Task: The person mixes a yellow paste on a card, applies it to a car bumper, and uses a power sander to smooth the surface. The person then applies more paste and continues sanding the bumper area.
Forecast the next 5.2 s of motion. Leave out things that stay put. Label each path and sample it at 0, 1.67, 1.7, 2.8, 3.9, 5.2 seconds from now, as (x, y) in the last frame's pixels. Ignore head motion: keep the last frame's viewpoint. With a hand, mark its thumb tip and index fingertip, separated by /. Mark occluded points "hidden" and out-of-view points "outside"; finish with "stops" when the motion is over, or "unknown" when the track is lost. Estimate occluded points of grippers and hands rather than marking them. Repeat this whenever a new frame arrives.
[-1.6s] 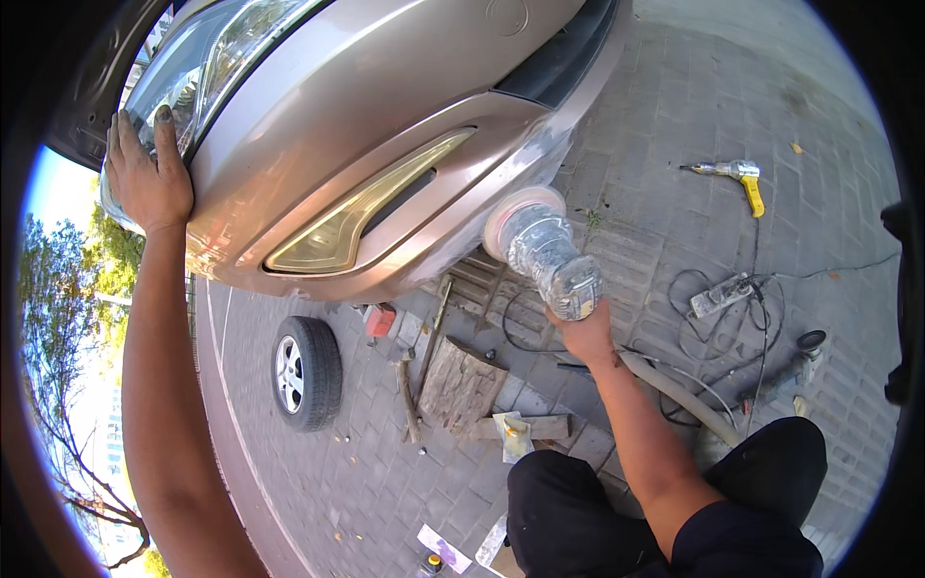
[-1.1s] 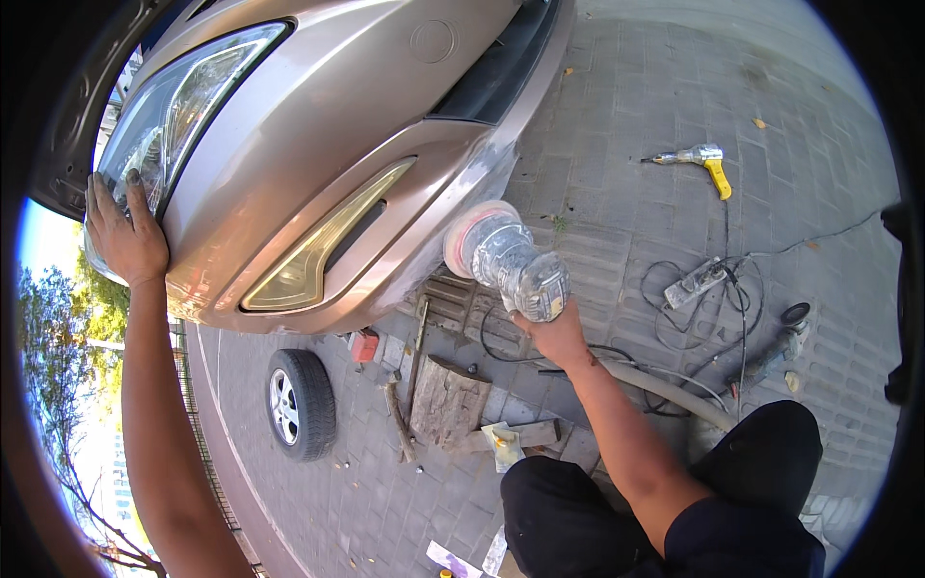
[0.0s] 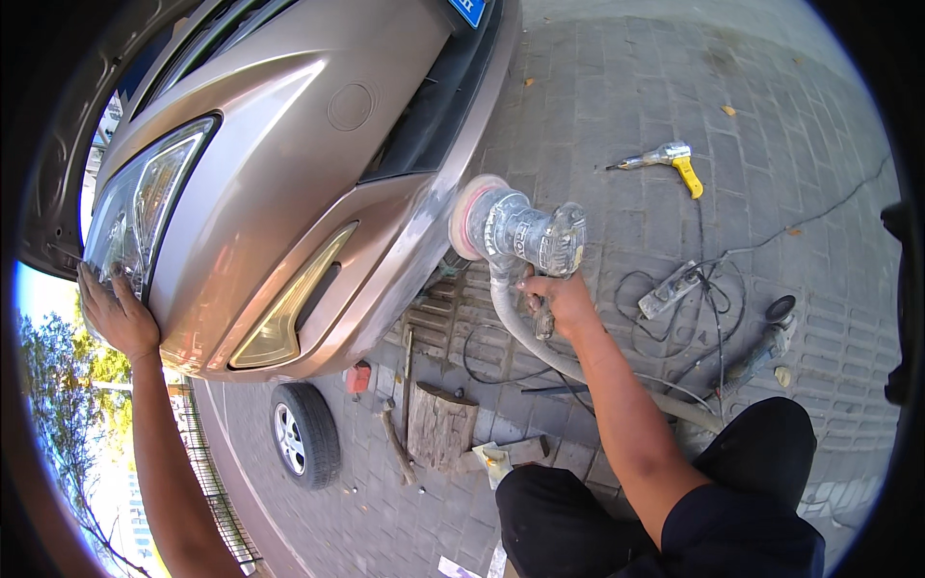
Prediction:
gray power sander with hose: (513, 231) (453, 363) (451, 365) (347, 402) (333, 399) (328, 403)
left hand: (115, 271)/(84, 261) (136, 295)/(102, 288) (149, 301)/(121, 296) (362, 426)/(359, 427) (342, 428)/(342, 425) (337, 430)/(336, 426)
right hand: (520, 287)/(526, 272) (492, 417)/(485, 402) (492, 414)/(484, 398) (401, 438)/(390, 411) (389, 428)/(374, 403) (381, 431)/(375, 410)

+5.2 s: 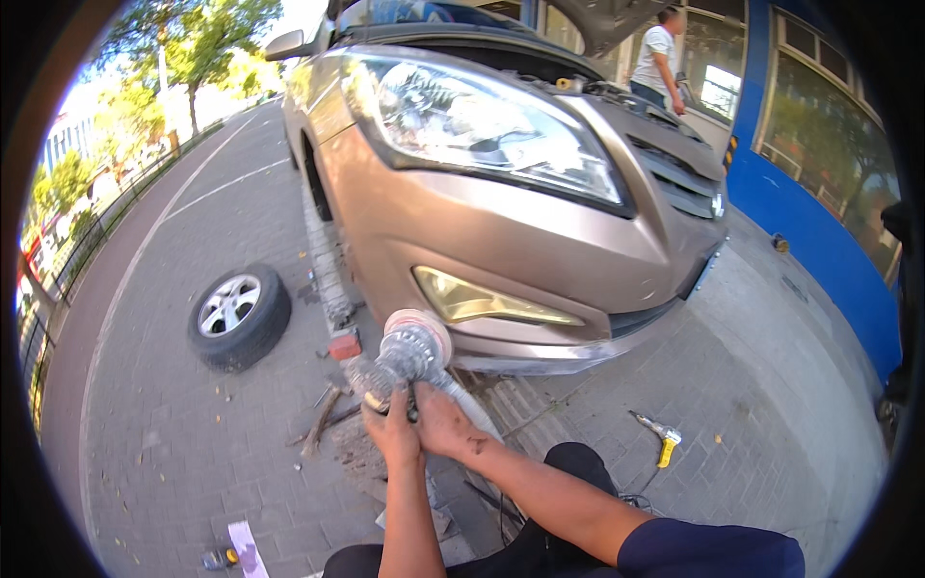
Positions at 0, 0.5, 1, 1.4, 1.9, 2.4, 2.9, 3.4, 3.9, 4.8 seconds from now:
gray power sander with hose: (400, 360) (393, 363) (405, 368) (408, 365) (407, 376) (418, 403) (415, 390) (379, 359) (408, 384) (514, 433)
left hand: (401, 385)/(384, 377) (389, 391)/(376, 379) (410, 392)/(393, 387) (413, 389)/(397, 385) (431, 392)/(414, 396) (438, 418)/(427, 417) (431, 409)/(419, 420) (384, 392)/(377, 399) (419, 419)/(398, 424) (407, 518)/(400, 525)
right hand: (408, 415)/(417, 398) (403, 419)/(409, 403) (417, 423)/(425, 404) (424, 420)/(431, 399) (434, 421)/(441, 401) (441, 455)/(446, 425) (449, 436)/(453, 417) (404, 397)/(412, 389) (435, 424)/(442, 414) (522, 430)/(517, 434)

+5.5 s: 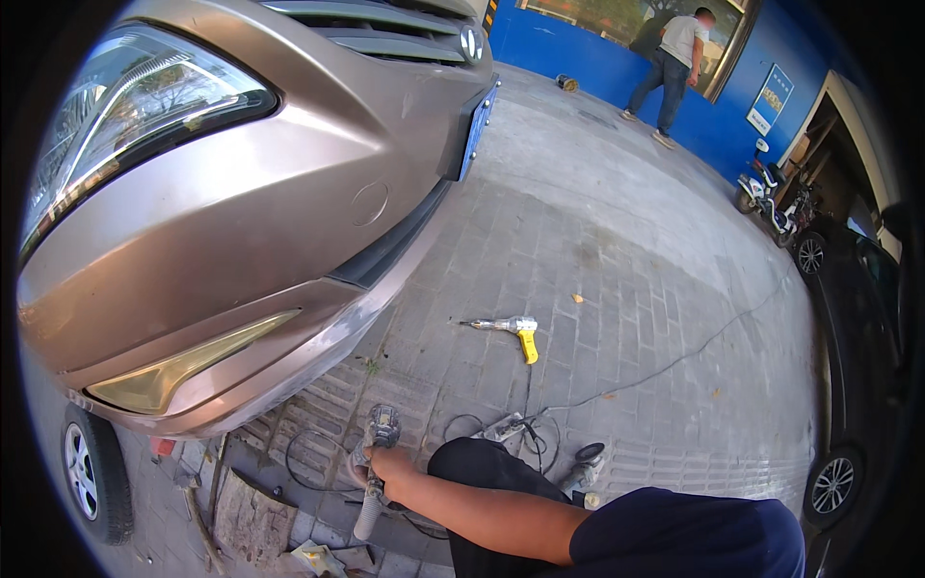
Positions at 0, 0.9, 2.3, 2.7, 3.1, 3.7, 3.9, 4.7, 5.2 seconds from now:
gray power sander with hose: (376, 441) (368, 431) (374, 477) (394, 533) stops
mixing card with yellow paste: (318, 559) (259, 463) (394, 403) (478, 405) (510, 446) (494, 438) (491, 424) (487, 440) (483, 433)
flat putty scraper: hidden hidden hidden hidden (556, 418) (544, 421) (549, 437) (567, 464) (526, 470)
left hand: (318, 569)/(321, 565) (262, 496)/(254, 474) (347, 400)/(374, 388) (433, 390)/(460, 390) (474, 413)/(508, 416) (450, 409)/(483, 414) (442, 402)/(478, 404) (450, 414)/(474, 417) (446, 408)/(474, 408)
right hand: (361, 448)/(359, 453) (348, 452)/(353, 470) (374, 485)/(387, 478) (447, 473)/(451, 438) (491, 509)/(526, 424) (473, 486)/(507, 418) (490, 479)/(528, 418) (583, 479)/(576, 414) (532, 455)/(520, 428)

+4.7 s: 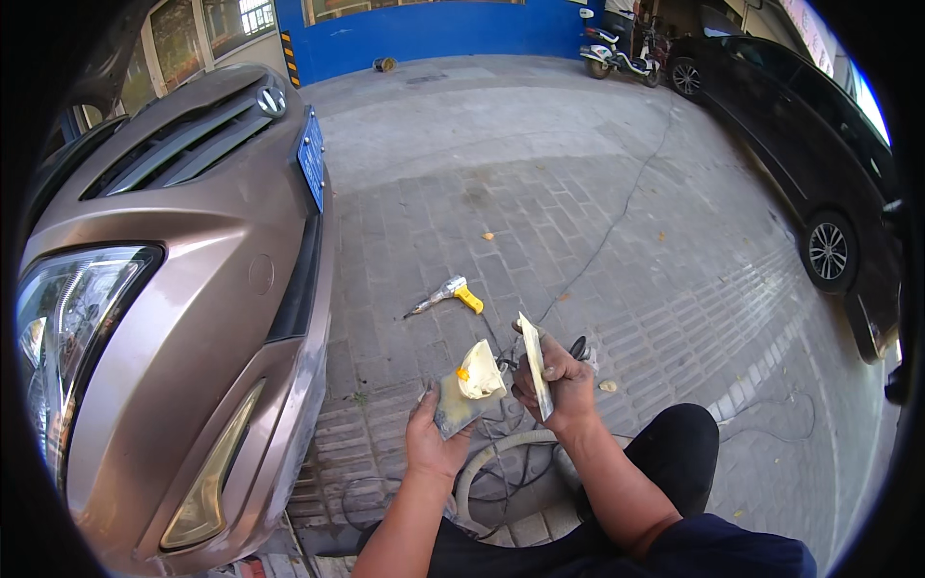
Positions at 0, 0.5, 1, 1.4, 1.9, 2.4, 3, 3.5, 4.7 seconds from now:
mixing card with yellow paste: (470, 389) (462, 385) (460, 380) (444, 375) (430, 376) (437, 380) (431, 382) (427, 378) (421, 388)
flat putty scraper: (535, 366) (511, 391) (508, 350) (523, 340) (465, 391) (465, 377) (507, 345) (492, 355) (493, 348)
left hand: (426, 385)/(446, 377) (420, 383)/(441, 370) (428, 383)/(440, 367) (414, 382)/(422, 367) (394, 386)/(415, 373) (425, 403)/(428, 381) (389, 393)/(407, 381) (387, 390)/(409, 374) (376, 398)/(397, 383)
right hand: (554, 370)/(518, 324) (503, 376)/(486, 362) (510, 366)/(508, 341) (525, 361)/(520, 336) (479, 420)/(445, 407) (483, 397)/(464, 376) (519, 361)/(508, 339) (499, 377)/(484, 351) (501, 369)/(488, 346)

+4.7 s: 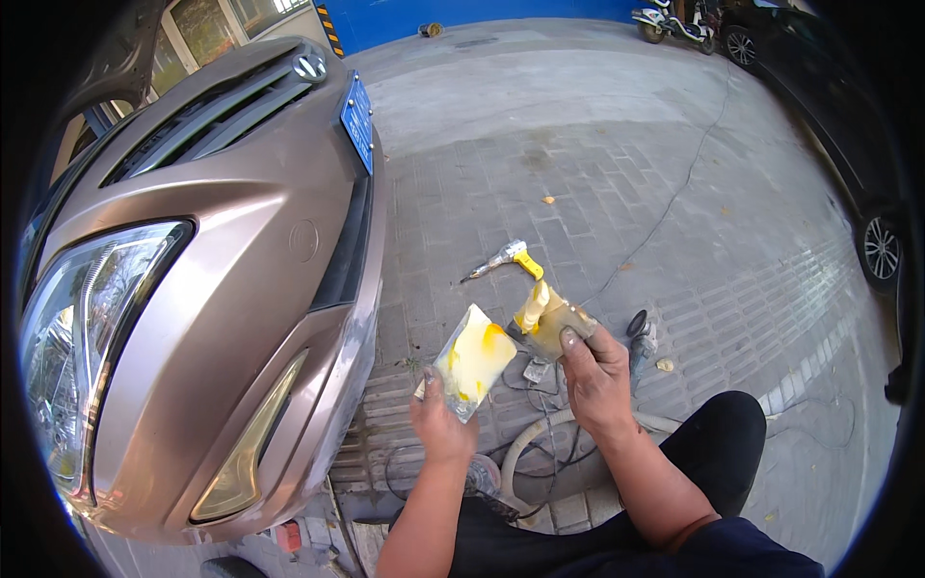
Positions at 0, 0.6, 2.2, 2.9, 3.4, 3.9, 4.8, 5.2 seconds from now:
mixing card with yellow paste: (471, 361) (467, 357) (443, 358) (516, 346) (464, 380) (413, 494) (416, 563) (426, 573)
flat putty scraper: (551, 322) (528, 329) (536, 328) (578, 311) (521, 377) (512, 426) (497, 576) outside
left hand: (423, 371)/(446, 355) (426, 368)/(447, 347) (400, 375)/(426, 355) (475, 355)/(498, 335) (437, 402)/(458, 385) (390, 538)/(403, 502) outside/(415, 575) outside
right hand: (559, 345)/(546, 319) (548, 362)/(524, 330) (542, 354)/(531, 329) (600, 350)/(578, 316) (550, 407)/(516, 385) (542, 439)/(509, 425) (542, 554)/outside (519, 566)/outside

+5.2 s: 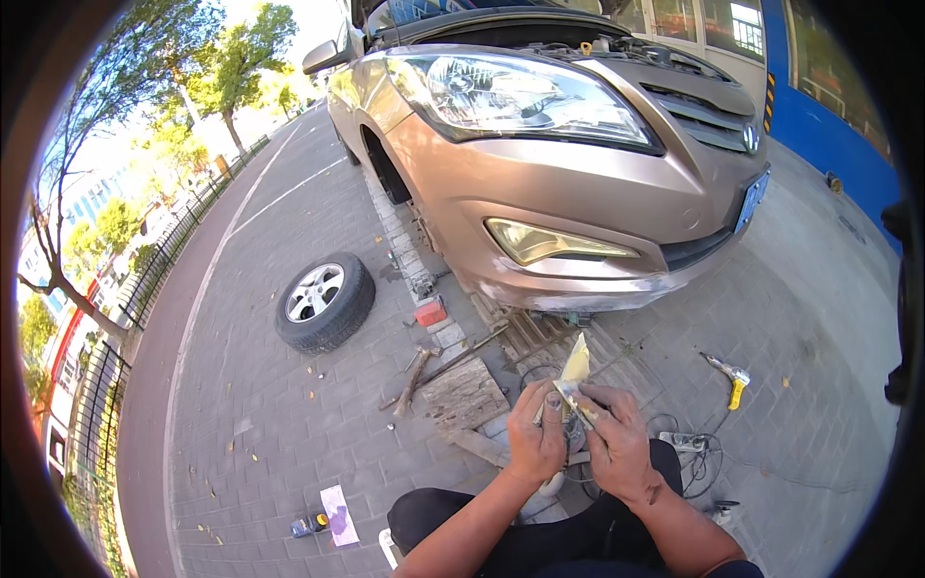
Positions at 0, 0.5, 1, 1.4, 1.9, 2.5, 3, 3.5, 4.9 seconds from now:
mixing card with yellow paste: (572, 368) (553, 387) (545, 376) (565, 386) (564, 392) (542, 369) (556, 377) (560, 392) (561, 392)
flat putty scraper: (574, 402) (612, 353) (577, 396) (579, 399) (623, 365) (559, 426) (565, 433) (609, 399) (608, 392)
left hand: (555, 395)/(558, 380) (512, 384)/(531, 372) (502, 384)/(523, 374) (543, 400)/(549, 387) (526, 389)/(542, 380) (505, 381)/(528, 372) (528, 395)/(540, 384) (523, 388)/(541, 382) (526, 387)/(547, 381)
right hand: (595, 428)/(579, 397) (621, 379)/(613, 350) (580, 440)/(557, 412) (595, 421)/(585, 392) (628, 388)/(621, 366) (584, 446)/(565, 423) (589, 449)/(571, 421) (612, 416)/(606, 386) (611, 409)/(606, 379)

